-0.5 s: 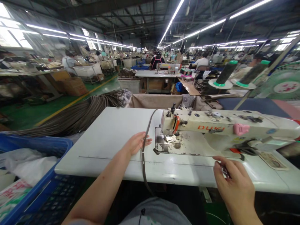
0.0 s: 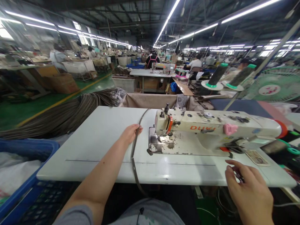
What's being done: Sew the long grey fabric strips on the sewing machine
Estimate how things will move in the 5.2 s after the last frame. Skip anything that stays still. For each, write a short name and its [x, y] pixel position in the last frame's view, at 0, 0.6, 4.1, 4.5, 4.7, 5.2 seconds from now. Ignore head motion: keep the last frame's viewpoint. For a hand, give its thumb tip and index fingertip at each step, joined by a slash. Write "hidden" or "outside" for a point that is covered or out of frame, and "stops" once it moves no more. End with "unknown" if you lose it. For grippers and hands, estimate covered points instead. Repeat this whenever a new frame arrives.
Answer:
long grey fabric strip: [134, 147] [122, 144] hidden [130, 144] [128, 145] [125, 145]
pink thread snips: [238, 175] [255, 151] [195, 161] [174, 156] [167, 153] [160, 144]
left hand: [140, 126]/[139, 126] [124, 142]/[125, 139] unknown
right hand: [228, 165]/[226, 159] [247, 144]/[247, 138] [195, 165]/[194, 159] [173, 159]/[174, 161] [168, 155]/[169, 157] [162, 150]/[164, 150]

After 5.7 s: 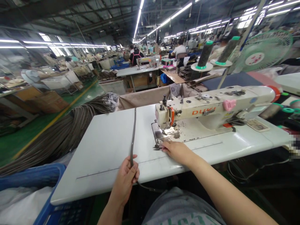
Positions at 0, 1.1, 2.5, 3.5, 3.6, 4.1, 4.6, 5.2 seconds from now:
long grey fabric strip: [132, 149] [144, 148] [150, 150] [148, 151] [147, 152] [147, 153] [148, 154] [154, 158]
pink thread snips: [161, 147] [151, 157] [156, 159] [158, 157] [158, 157] [155, 162] [156, 157] [163, 148]
left hand: [137, 161]/[136, 156] [155, 167]/[152, 160] [153, 165]/[156, 163] [149, 166]/[151, 158] [148, 166]/[150, 158] [149, 167]/[151, 160] [150, 168]/[153, 160] [154, 176]/[157, 163]
right hand: [164, 148]/[164, 150] [154, 159]/[156, 161] [154, 161]/[155, 166] [155, 158]/[157, 162] [157, 158]/[159, 163] [156, 162]/[159, 168] [156, 158]/[157, 163] [157, 155]/[154, 145]

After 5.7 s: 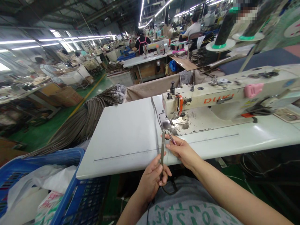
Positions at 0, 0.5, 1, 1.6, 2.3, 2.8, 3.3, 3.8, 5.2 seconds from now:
long grey fabric strip: [163, 146] [164, 147] [164, 147] [154, 151] [152, 144] [158, 141] [177, 139] [175, 138] [177, 135]
pink thread snips: [172, 138] [173, 139] [172, 140] [175, 139] [216, 111] [218, 107] stops
left hand: [163, 164]/[165, 153] [164, 164]/[167, 153] [164, 167]/[169, 161] [158, 162]/[162, 160] [158, 158]/[156, 153] [165, 149]/[163, 143] [179, 157]/[181, 145] [151, 138]/[145, 130] [172, 135]/[169, 125]
right hand: [166, 144]/[163, 136] [166, 145]/[164, 137] [166, 146]/[163, 139] [174, 141]/[175, 143] [212, 114]/[211, 113] [191, 143]/[188, 142] [186, 157]/[185, 160] [187, 156]/[182, 147] [186, 155]/[182, 145]

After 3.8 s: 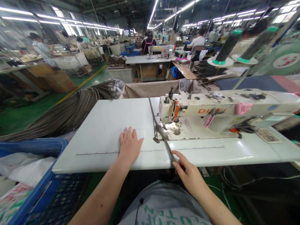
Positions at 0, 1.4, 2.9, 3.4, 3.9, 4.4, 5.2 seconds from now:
left hand: [142, 139]/[137, 130] [163, 139]/[162, 128] [163, 139]/[164, 130] [161, 140]/[165, 135] [161, 139]/[165, 133] stops
right hand: [174, 161]/[171, 152] [173, 160]/[171, 150] [174, 159]/[170, 147] [173, 159]/[172, 143] [173, 159]/[174, 156] [172, 155]/[173, 165] [175, 164]/[172, 153]

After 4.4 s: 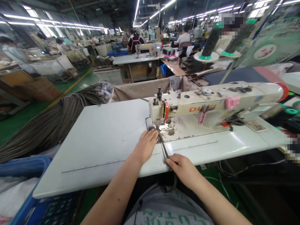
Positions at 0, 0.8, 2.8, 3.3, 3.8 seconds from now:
long grey fabric strip: [162, 144] [163, 146] [159, 134] [159, 136] [145, 138]
right hand: [167, 157]/[169, 168] [171, 167]/[168, 154] [164, 149]/[161, 138] [199, 135]/[198, 132] [200, 119]/[199, 118]

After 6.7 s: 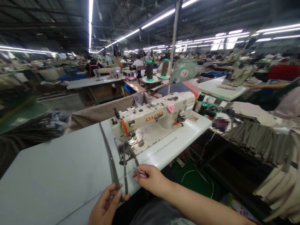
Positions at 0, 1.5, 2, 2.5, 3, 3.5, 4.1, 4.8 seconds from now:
long grey fabric strip: hidden [130, 193] [130, 193] [126, 203] [125, 201] [127, 195] [118, 201] [131, 158]
pink thread snips: [141, 174] [133, 181] [130, 178] [131, 179] [128, 186] [128, 182] [136, 172] [148, 157]
right hand: [137, 178]/[136, 179] [131, 183]/[138, 187] [131, 180]/[134, 184] [129, 180]/[134, 184] [128, 185]/[133, 191] [129, 181]/[134, 188] [135, 175]/[141, 181] [150, 159]/[149, 164]

